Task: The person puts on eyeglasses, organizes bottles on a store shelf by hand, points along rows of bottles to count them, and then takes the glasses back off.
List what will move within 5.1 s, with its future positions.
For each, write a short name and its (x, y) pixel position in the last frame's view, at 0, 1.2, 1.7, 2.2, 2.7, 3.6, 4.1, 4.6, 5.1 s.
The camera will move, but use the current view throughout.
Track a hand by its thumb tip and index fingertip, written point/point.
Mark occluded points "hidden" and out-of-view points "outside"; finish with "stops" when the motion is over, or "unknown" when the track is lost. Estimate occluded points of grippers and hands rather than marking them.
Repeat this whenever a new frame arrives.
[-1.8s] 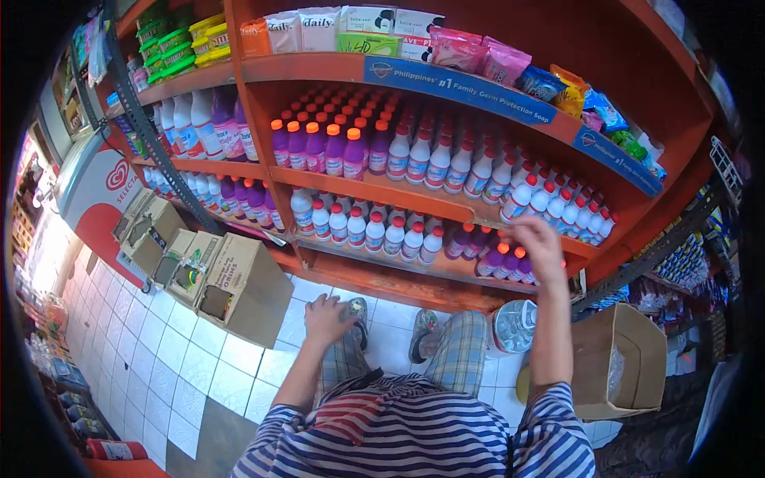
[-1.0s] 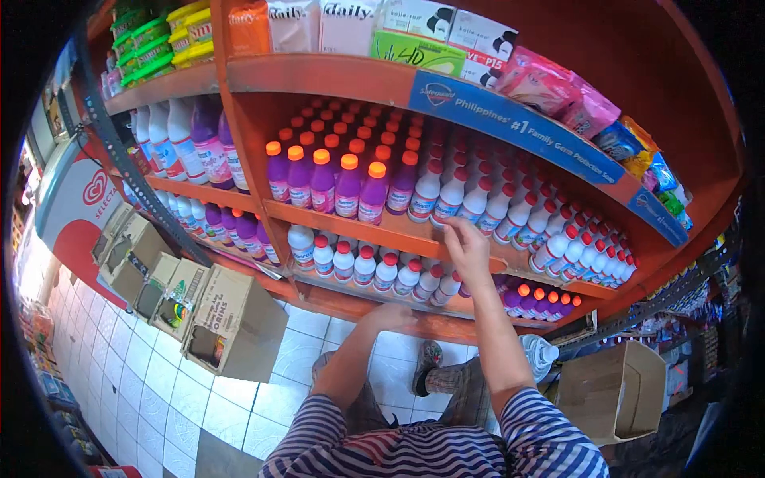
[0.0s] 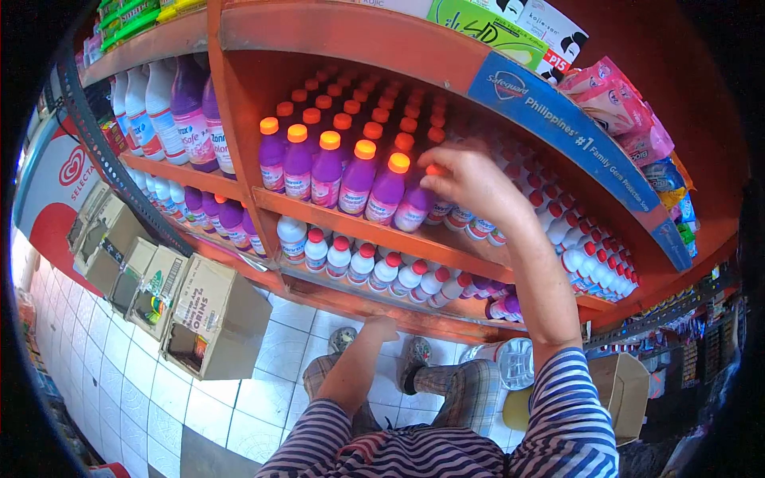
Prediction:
left hand: (396, 340)/(391, 328) (404, 336)/(399, 324) (408, 334)/(404, 323) (411, 329)/(406, 317) (414, 325)/(411, 317) (409, 324)/(407, 316) (411, 322)/(407, 314) (412, 323)/(406, 310) (398, 327)/(392, 320)
right hand: (424, 185)/(424, 170) (439, 118)/(438, 105) (435, 135)/(430, 123) (444, 95)/(445, 82) (436, 106)/(436, 94) (439, 109)/(440, 95) (469, 89)/(473, 66) (484, 269)/(486, 258) (475, 260)/(480, 250)

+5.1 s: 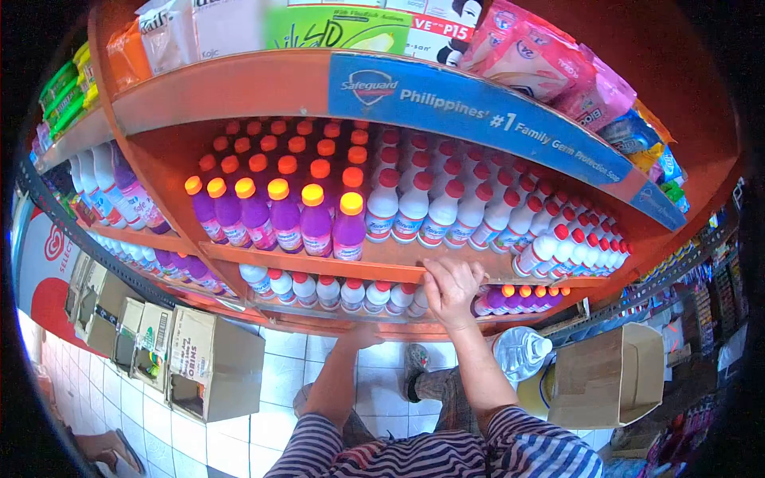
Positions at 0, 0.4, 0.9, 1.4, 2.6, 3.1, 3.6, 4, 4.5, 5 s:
left hand: (383, 342)/(377, 335) (382, 342)/(375, 336) (390, 350)/(385, 336) (364, 358)/(359, 343) (355, 338)/(338, 313) (357, 341)/(342, 308) (358, 342)/(340, 308) (362, 343)/(340, 309) (355, 341)/(338, 307) (354, 341)/(338, 307)

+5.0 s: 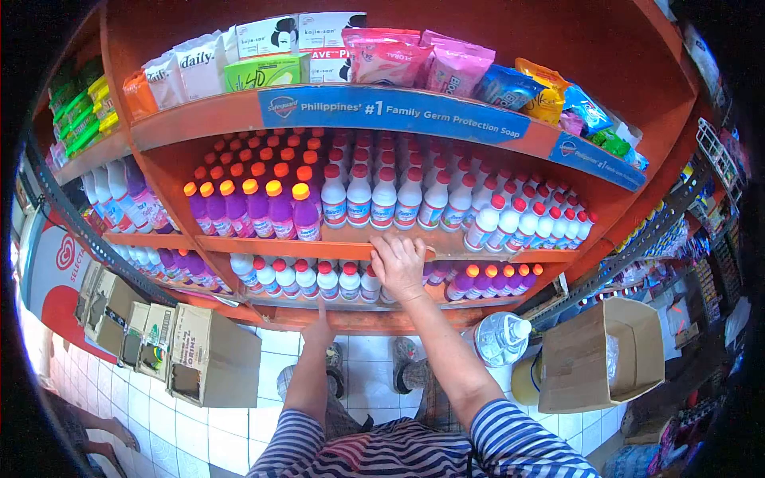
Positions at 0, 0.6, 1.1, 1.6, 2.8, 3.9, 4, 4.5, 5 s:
left hand: (334, 327)/(317, 296) (331, 325)/(316, 297) (331, 326)/(318, 297) (332, 324)/(316, 294) (335, 326)/(317, 295) (335, 326)/(317, 296) (335, 327)/(318, 297) (336, 323)/(317, 293) (335, 326)/(329, 315)

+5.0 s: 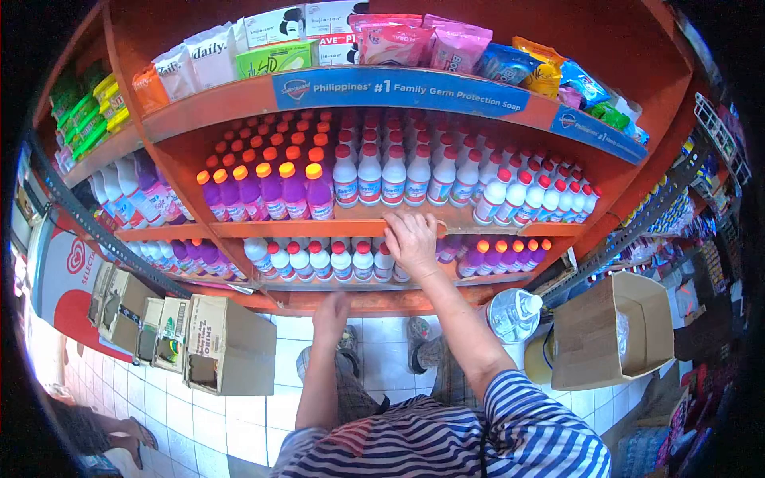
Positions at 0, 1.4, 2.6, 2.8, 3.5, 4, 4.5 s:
white bottle with red cap: hidden hidden hidden hidden hidden (447, 131) (374, 193)
left hand: (350, 305)/(344, 294) (397, 332)/(392, 313) stops
right hand: (388, 233)/(388, 216) (470, 82)/(474, 79) (339, 182)/(340, 169) (370, 139)/(372, 126) (470, 91)/(475, 87) (488, 110)/(480, 107) (368, 173)/(366, 163)

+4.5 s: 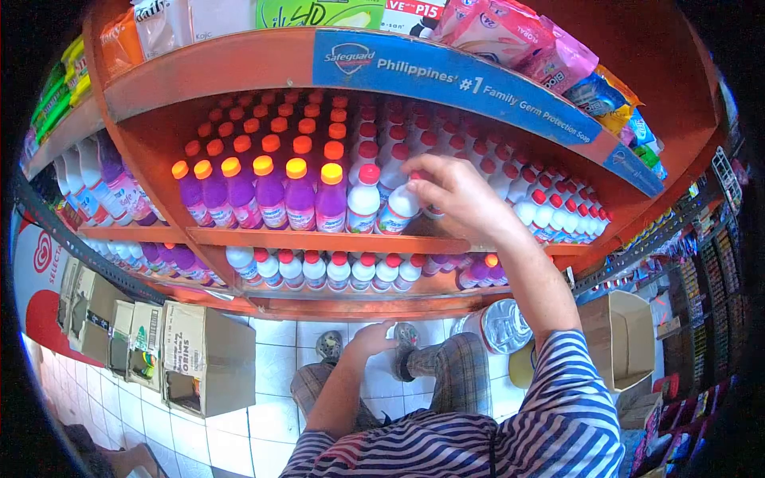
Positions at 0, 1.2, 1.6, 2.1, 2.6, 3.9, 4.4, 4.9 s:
white bottle with red cap: hidden hidden (493, 158) (428, 210) stops
white bottle with red cap: hidden hidden hidden hidden hidden (481, 127) (483, 132) (514, 168)
left hand: (396, 345)/(392, 321) (401, 344)/(396, 321) (400, 346)/(393, 322) (398, 345)/(391, 322) (401, 344)/(397, 321) (473, 260)/(490, 262) (518, 219)/(543, 229) (507, 220)/(524, 229)
right hand: (410, 185)/(403, 171) (528, 76)/(520, 75) (545, 148)/(538, 136) (444, 198)/(436, 176) (461, 86)/(463, 74) (537, 112)/(535, 105) (537, 111)/(534, 107) (563, 143)/(548, 139)

